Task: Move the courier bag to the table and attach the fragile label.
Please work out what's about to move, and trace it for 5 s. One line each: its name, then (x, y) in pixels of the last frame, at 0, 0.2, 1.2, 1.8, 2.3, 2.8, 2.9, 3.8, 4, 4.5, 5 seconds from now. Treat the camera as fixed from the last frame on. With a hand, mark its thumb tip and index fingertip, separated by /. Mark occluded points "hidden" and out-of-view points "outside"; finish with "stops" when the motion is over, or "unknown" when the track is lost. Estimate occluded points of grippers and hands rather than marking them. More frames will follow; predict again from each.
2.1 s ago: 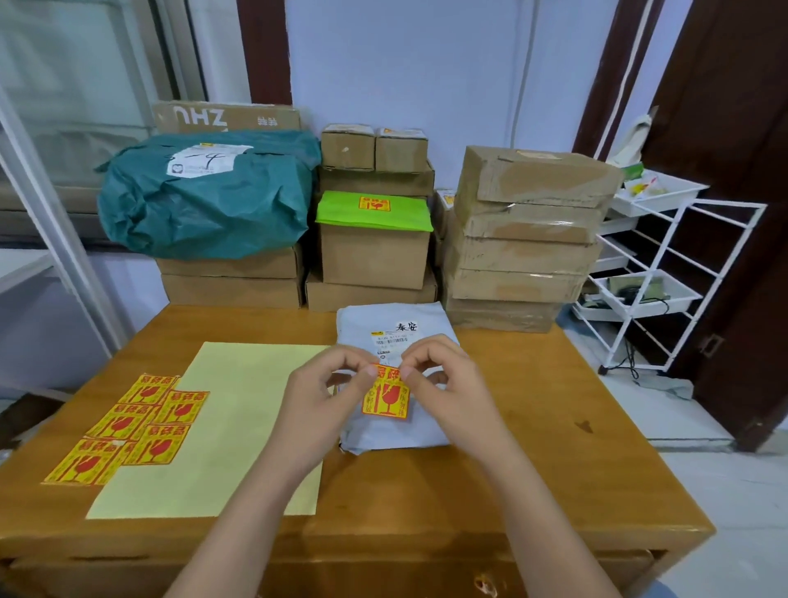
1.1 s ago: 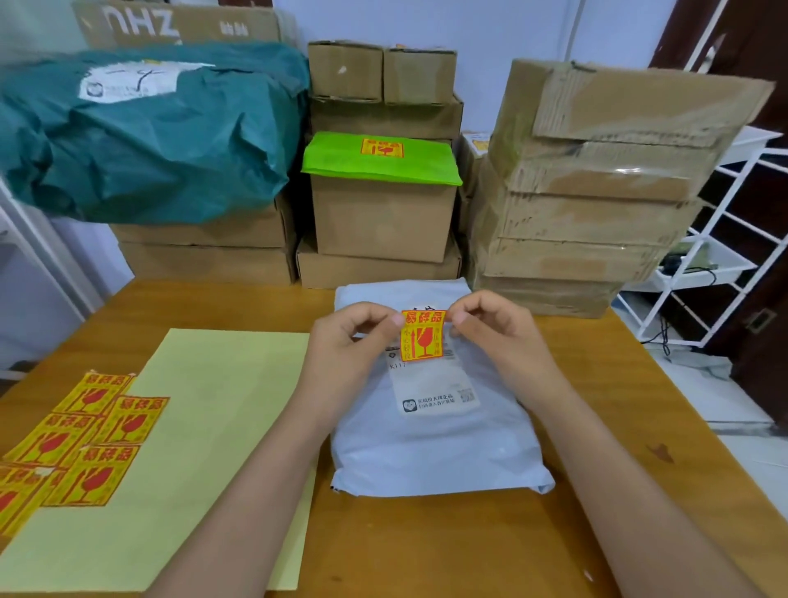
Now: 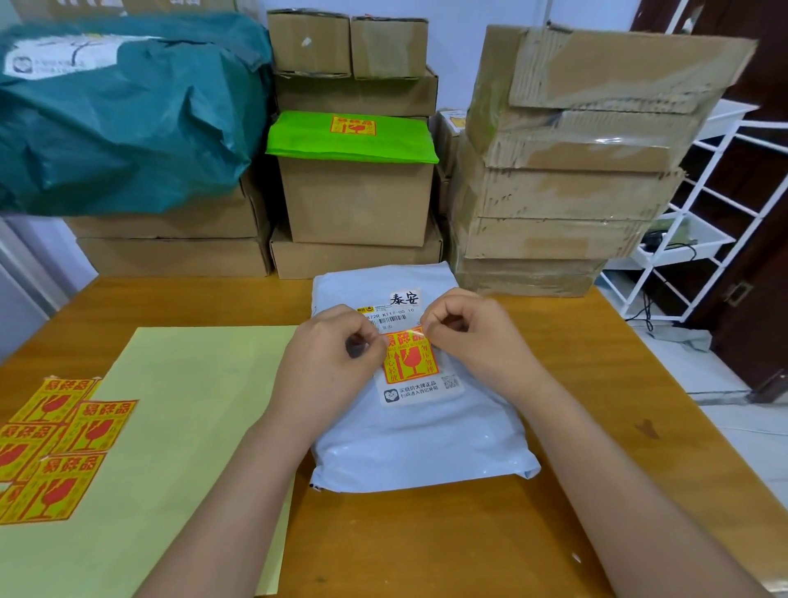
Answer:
left hand: (381, 337)/(377, 350) (382, 341)/(377, 353) (382, 346)/(368, 357) (414, 378)/(376, 302) (398, 369)/(370, 293) (402, 338)/(370, 301) (413, 365)/(370, 293) (367, 331)/(346, 273) (396, 347)/(353, 271) (352, 325)/(322, 286) (352, 357)/(343, 332)
right hand: (424, 329)/(424, 335) (424, 333)/(423, 339) (421, 341)/(429, 343) (405, 365)/(411, 308) (407, 361)/(411, 302) (405, 335)/(416, 306) (400, 348)/(413, 304) (423, 329)/(416, 301) (407, 339)/(416, 303) (453, 320)/(460, 300) (462, 338)/(460, 310)

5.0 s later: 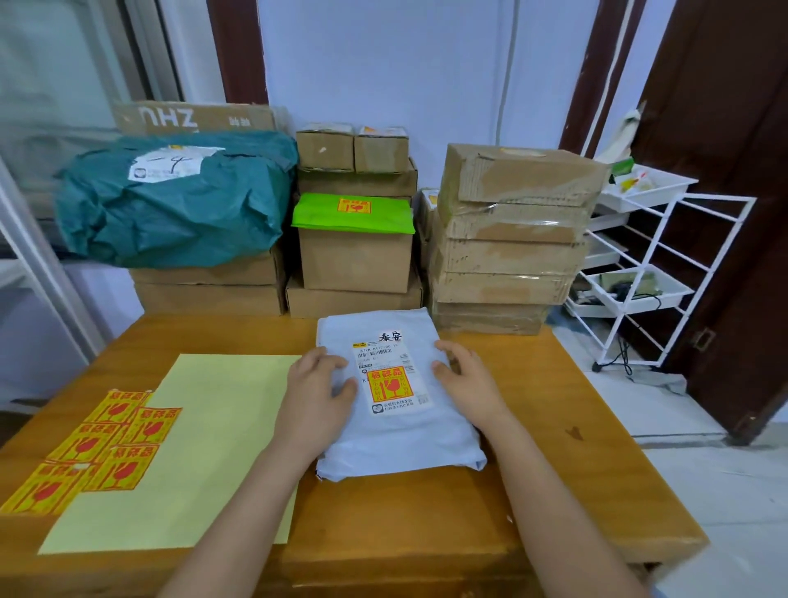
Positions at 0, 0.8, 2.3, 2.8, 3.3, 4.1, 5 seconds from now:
yellow and red fragile sticker: (389, 385) (496, 379) (540, 351) stops
white courier bag: (393, 392) (476, 395) (522, 364) (539, 363) stops
teal courier bag: (177, 199) (177, 199) (177, 199) (177, 199) (177, 199) (199, 201) (182, 169)
left hand: (349, 375)/(343, 357) (468, 433)/(478, 414) (440, 371)/(430, 337) (234, 245)/(222, 220) (65, 145)/(48, 148) (103, 135)/(118, 173) (43, 95)/(57, 121)
right hand: (434, 363)/(434, 342) (501, 372)/(489, 373) (477, 378)/(468, 350) (358, 274)/(369, 281) (271, 163)/(279, 182) (225, 153)/(272, 158) (267, 110)/(288, 115)

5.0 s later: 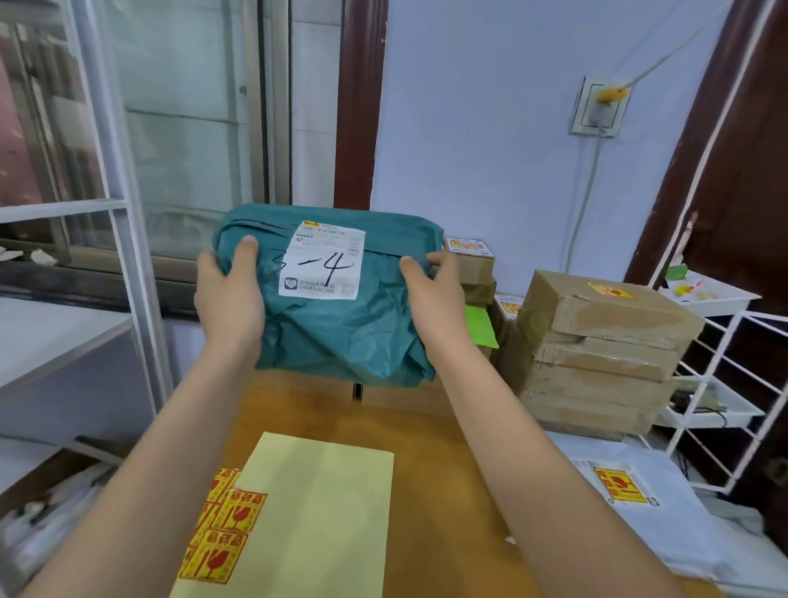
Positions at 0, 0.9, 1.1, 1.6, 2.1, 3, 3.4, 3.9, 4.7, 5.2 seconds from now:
teal courier bag: (330, 293) (440, 522) stops
yellow and red fragile sticker: (240, 510) (240, 510) (240, 510) (240, 510) (240, 510) (243, 508) (244, 505) (244, 493) (258, 475) (425, 408)
left hand: (246, 235)/(247, 252) (373, 464)/(357, 473) (377, 458)/(359, 466) (265, 467)/(258, 462) (231, 501)/(232, 473) (235, 531)/(232, 471) (239, 528)/(235, 463) (239, 527)/(240, 471) (260, 472)/(253, 482) (400, 398)/(417, 416)
right hand: (406, 254)/(418, 255) (506, 466)/(512, 454) (504, 462)/(512, 443) (385, 463)/(369, 464) (274, 498)/(275, 462) (266, 492)/(267, 490) (269, 484)/(268, 483) (263, 476)/(260, 483) (285, 454)/(281, 461) (462, 396)/(455, 412)

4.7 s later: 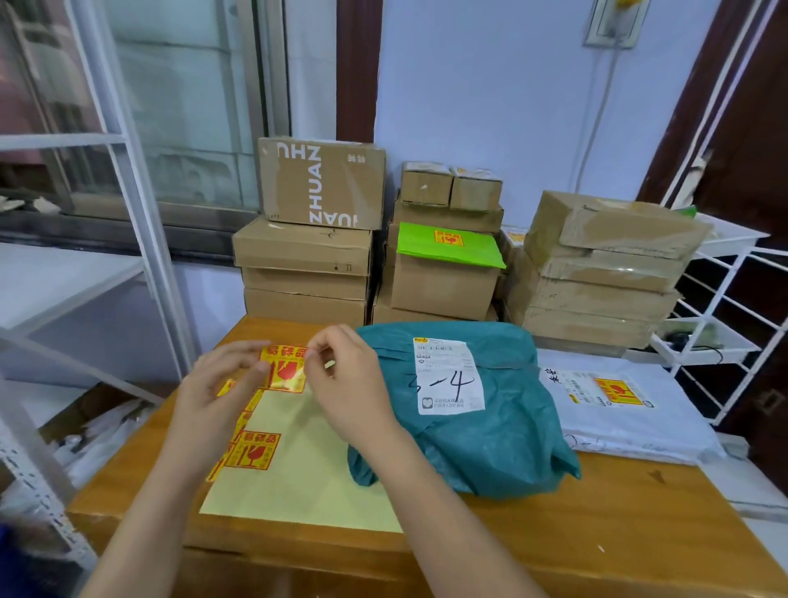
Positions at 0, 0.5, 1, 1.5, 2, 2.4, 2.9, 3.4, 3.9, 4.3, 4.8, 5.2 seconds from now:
yellow and red fragile sticker: (284, 369) (440, 313) (443, 338) (449, 350) (451, 352) (446, 362) (446, 366) (444, 371) stops
left hand: (287, 361)/(281, 370) (412, 305)/(430, 320) (424, 330)/(423, 352) (440, 330)/(424, 364) (426, 343)/(430, 350) (425, 351)/(428, 362) (428, 351)/(425, 368) (424, 358)/(421, 367) (419, 362)/(415, 373) (423, 364)/(420, 374) (424, 350)/(411, 360) (425, 359)/(406, 350)
right hand: (308, 351)/(304, 356) (472, 304)/(465, 318) (460, 329)/(456, 344) (458, 338)/(463, 353) (460, 340)/(460, 351) (459, 346)/(460, 357) (455, 354)/(458, 362) (456, 360)/(462, 370) (450, 366)/(463, 370) (446, 365)/(467, 368) (463, 355)/(463, 364) (449, 361)/(459, 359)

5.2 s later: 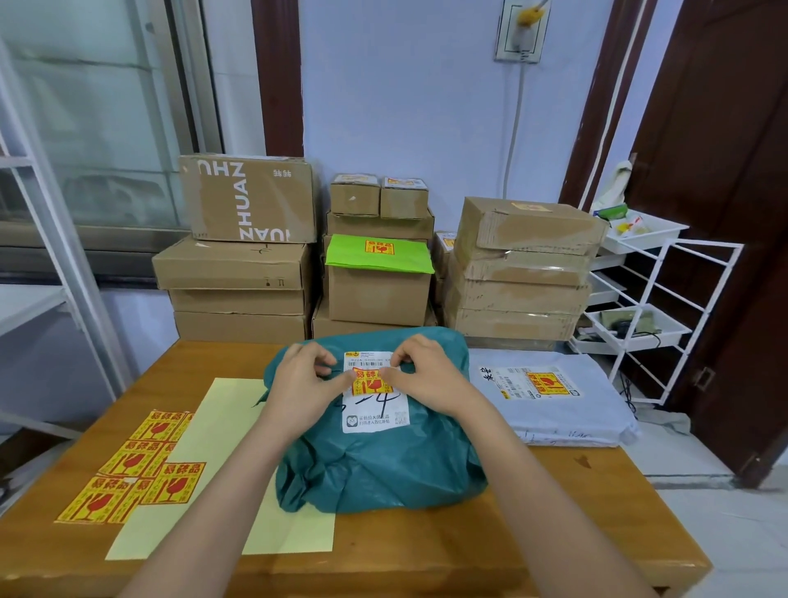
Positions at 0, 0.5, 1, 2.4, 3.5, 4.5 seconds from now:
teal courier bag: (373, 419) (373, 419) (373, 419) (371, 417) (369, 411) (506, 418)
yellow and red fragile sticker: (372, 381) (371, 382) (371, 382) (371, 382) (368, 374) (533, 382)
left hand: (354, 369)/(334, 362) (364, 385)/(339, 359) (334, 377)/(334, 357) (330, 352)/(321, 361) (319, 371)/(284, 343) (473, 356)/(457, 353)
right hand: (378, 369)/(390, 366) (369, 385)/(385, 364) (398, 373)/(388, 360) (396, 355)/(385, 355) (432, 375)/(435, 352) (617, 387)/(634, 359)

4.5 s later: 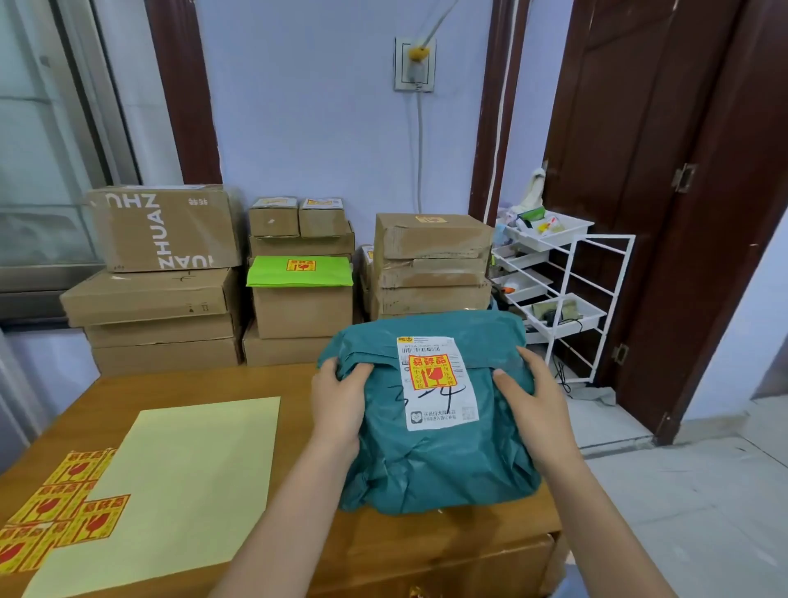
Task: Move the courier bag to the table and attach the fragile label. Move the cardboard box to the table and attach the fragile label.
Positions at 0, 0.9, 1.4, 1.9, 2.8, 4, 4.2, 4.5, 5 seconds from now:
teal courier bag: (431, 409) (444, 388) (458, 358) stops
yellow and red fragile sticker: (432, 371) (446, 348) stops
ZHUAN printed cardboard box: (167, 228) (167, 228) (167, 228) (167, 228) (166, 218) (155, 218) (152, 212) (153, 208) (214, 337)
left hand: (377, 355)/(366, 354) (391, 342)/(391, 339) (353, 341)/(339, 322) (201, 353)/(198, 344) (98, 208)/(75, 209) (26, 166)/(60, 183) (11, 163)/(44, 185) (26, 154)/(57, 164) (102, 264)/(122, 280)
right hand: (497, 366)/(512, 342) (500, 344)/(511, 332) (467, 335)/(466, 323) (280, 338)/(275, 342) (204, 207)/(207, 201) (208, 153)/(222, 172) (220, 156)/(235, 170) (228, 147)/(249, 156) (279, 258)/(298, 250)

